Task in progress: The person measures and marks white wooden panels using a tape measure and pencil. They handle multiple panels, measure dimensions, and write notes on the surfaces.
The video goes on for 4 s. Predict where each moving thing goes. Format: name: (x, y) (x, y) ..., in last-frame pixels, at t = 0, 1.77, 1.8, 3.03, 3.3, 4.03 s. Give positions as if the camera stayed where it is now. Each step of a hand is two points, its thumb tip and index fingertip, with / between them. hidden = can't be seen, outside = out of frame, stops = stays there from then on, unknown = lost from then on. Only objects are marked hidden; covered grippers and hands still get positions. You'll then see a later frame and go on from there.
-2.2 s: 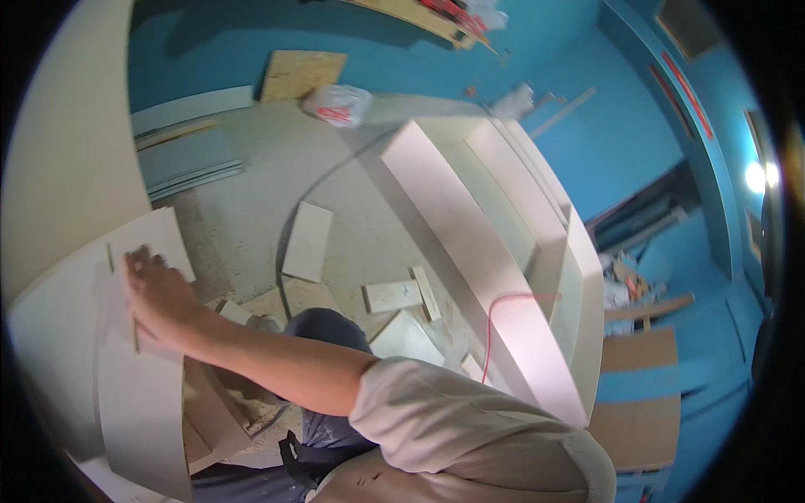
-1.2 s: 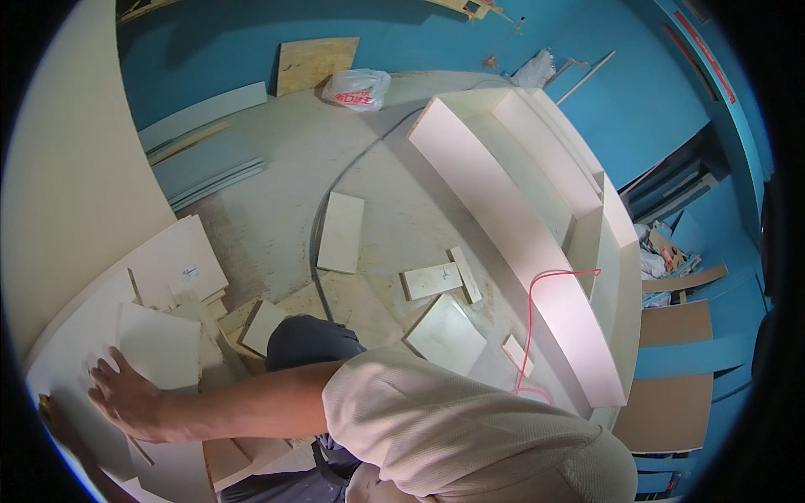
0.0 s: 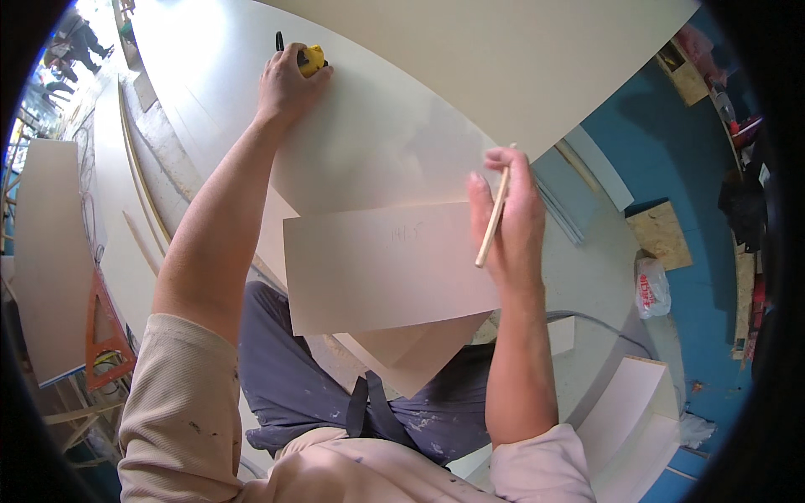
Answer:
wooden pencil: (494, 214) (509, 213) (509, 212) (512, 212) (515, 209) (524, 238)
right hand: (477, 176)/(493, 163) (456, 185)/(474, 210) (456, 185)/(475, 209) (457, 184)/(476, 210) (466, 168)/(471, 197) (468, 170)/(469, 174)

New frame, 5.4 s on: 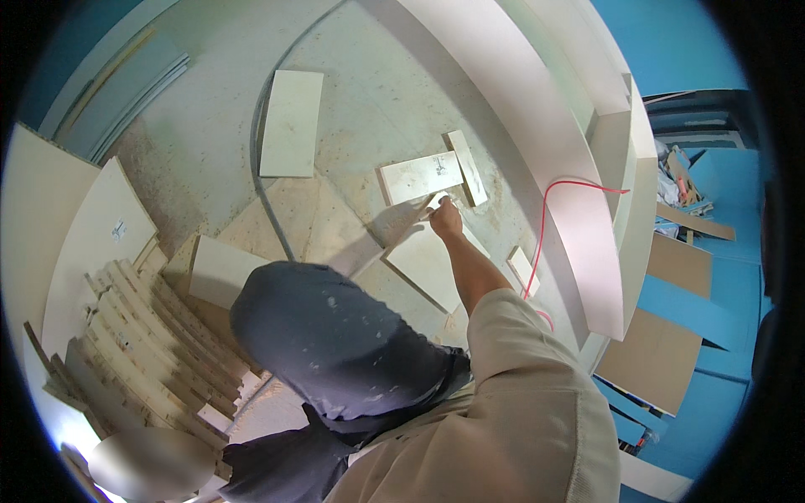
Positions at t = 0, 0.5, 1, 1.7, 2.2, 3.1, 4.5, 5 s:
wooden pencil: (428, 216) (418, 180) (305, 127) (319, 105) (264, 25) (51, 335) (98, 397) (98, 395)
wide white panel with pencil notes: (60, 384) (60, 384) (60, 384) (60, 384) (60, 384) hidden outside hidden
small white offcut with blue mark: (420, 177) (415, 180) (309, 176) (304, 132) (223, 65) (69, 368) hidden hidden
longer plain white offcut: (291, 123) (291, 123) (282, 97) (258, 96) hidden hidden hidden hidden
right hand: (430, 209)/(440, 204) (417, 201)/(409, 157) (282, 133)/(323, 125) (312, 122)/(333, 101) (215, 27)/outside (40, 383)/(39, 319) (112, 419)/(53, 390) (114, 420)/(50, 386)

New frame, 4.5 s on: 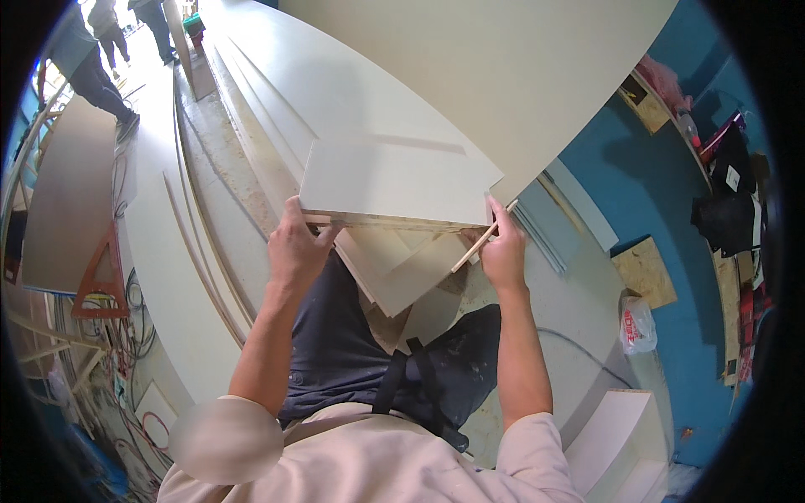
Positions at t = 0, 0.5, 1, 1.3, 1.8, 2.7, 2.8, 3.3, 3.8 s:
yellow tape measure: hidden (310, 225) (303, 225) (306, 224) (311, 225) (342, 319) (372, 335) (394, 339) (367, 354)
wooden pencil: (483, 238) (483, 237) (487, 247) (484, 248) (479, 249) (477, 302) (427, 318) (432, 318) (446, 324)
left hand: (339, 222)/(307, 205) (335, 221)/(304, 212) (328, 216)/(305, 211) (330, 217)/(302, 214) (336, 222)/(307, 217) (335, 292)/(349, 293) (371, 318)/(385, 314) (408, 341)/(408, 327) (367, 363)/(377, 347)
right hand: (463, 233)/(489, 199) (460, 232)/(491, 197) (466, 232)/(490, 205) (467, 236)/(489, 206) (466, 236)/(489, 207) (484, 307)/(472, 288) (434, 317)/(424, 313) (410, 333)/(410, 333) (419, 351)/(431, 344)

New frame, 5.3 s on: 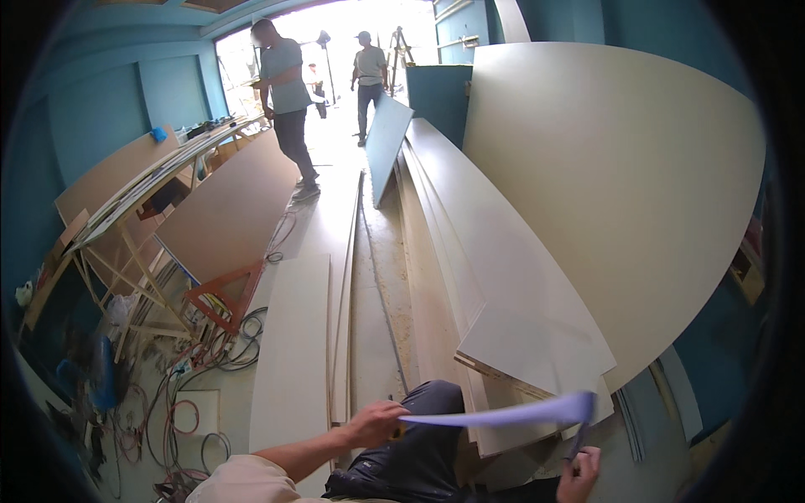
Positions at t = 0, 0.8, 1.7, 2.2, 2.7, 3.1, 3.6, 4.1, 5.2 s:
yellow tape measure: (394, 430) (432, 456) (435, 457) (435, 458) (433, 458) (433, 459) (436, 459) (429, 459) (443, 437)
wooden pencil: hidden (555, 437) (554, 437) (555, 437) (555, 435) (557, 436) (565, 439) hidden (592, 410)
left hand: (398, 421)/(407, 417) (440, 448)/(443, 442) (442, 448)/(446, 442) (443, 448)/(446, 443) (444, 449)/(447, 443) (444, 449)/(447, 443) (445, 450)/(448, 444) (437, 452)/(444, 446) (442, 427)/(450, 422)
right hand: (569, 461)/(573, 456) (546, 426)/(546, 432) (545, 429)/(547, 427) (546, 430)/(549, 429) (542, 429)/(547, 432) (542, 430)/(546, 433) (552, 432)/(555, 432) (568, 428)/(576, 426) (571, 405)/(577, 401)

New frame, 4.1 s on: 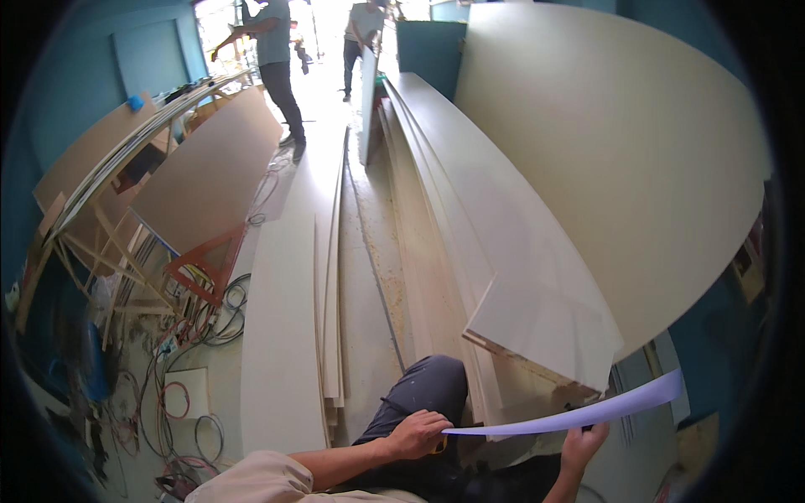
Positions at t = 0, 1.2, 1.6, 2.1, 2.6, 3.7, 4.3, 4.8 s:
yellow tape measure: (436, 444) (456, 425) (472, 425) (480, 428) (480, 429) (466, 435) stops
left hand: (444, 435)/(451, 429) (454, 414)/(463, 409) (479, 407)/(484, 402) (491, 406)/(491, 405) (487, 408)/(489, 407) (466, 416)/(469, 416) (465, 409)/(469, 413) (457, 410)/(463, 415)
right hand: (577, 413)/(585, 410) (585, 391)/(590, 386) (590, 387)/(595, 399) (594, 385)/(596, 397) (596, 384)/(598, 398) (596, 384)/(596, 390) (591, 382)/(594, 384) (593, 378)/(596, 382)

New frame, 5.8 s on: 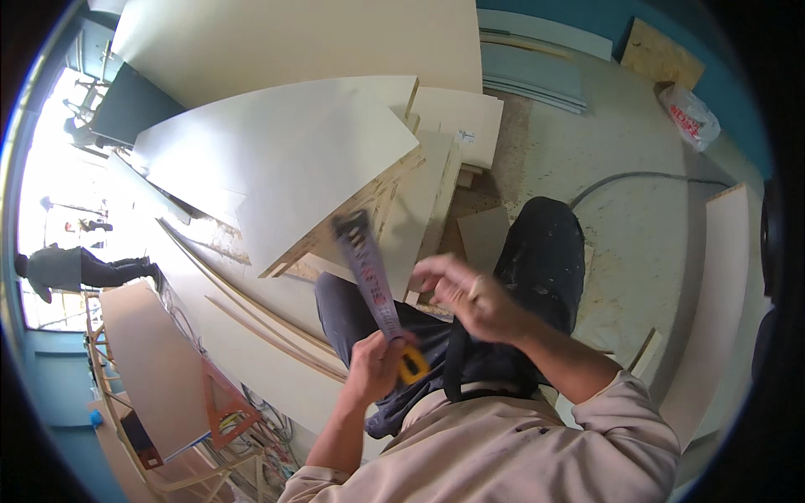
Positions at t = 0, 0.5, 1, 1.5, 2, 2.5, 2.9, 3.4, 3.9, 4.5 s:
yellow tape measure: (410, 365) (455, 337) (455, 188) (469, 252) (473, 232) (459, 255) (454, 257) (450, 265) (463, 314) (471, 319)
wooden pencil: (475, 289) (450, 314) (476, 117) (500, 180) (505, 176) (492, 215) (491, 196) (504, 199) hidden hidden
wide white panel with pencil notes: (327, 176) (327, 176) (327, 176) (334, 191) (343, 182) (342, 185) (340, 186) (334, 184) (336, 154) (332, 148)
left hand: (394, 341)/(407, 341) (412, 312)/(422, 307) (333, 252)/(316, 195) (361, 235)/(351, 196) (353, 256)/(342, 180) (335, 248)/(324, 168) (366, 249)/(352, 196) (346, 230)/(334, 190) (344, 193)/(325, 153) (340, 184)/(326, 146)
right hand: (440, 282)/(423, 267) (432, 320)/(426, 317) (443, 138)/(432, 160) (460, 193)/(445, 210) (465, 183)/(453, 202) (457, 208)/(445, 226) (450, 205)/(435, 224) (455, 207)/(436, 225) (462, 273)/(456, 280) (474, 283)/(474, 281)

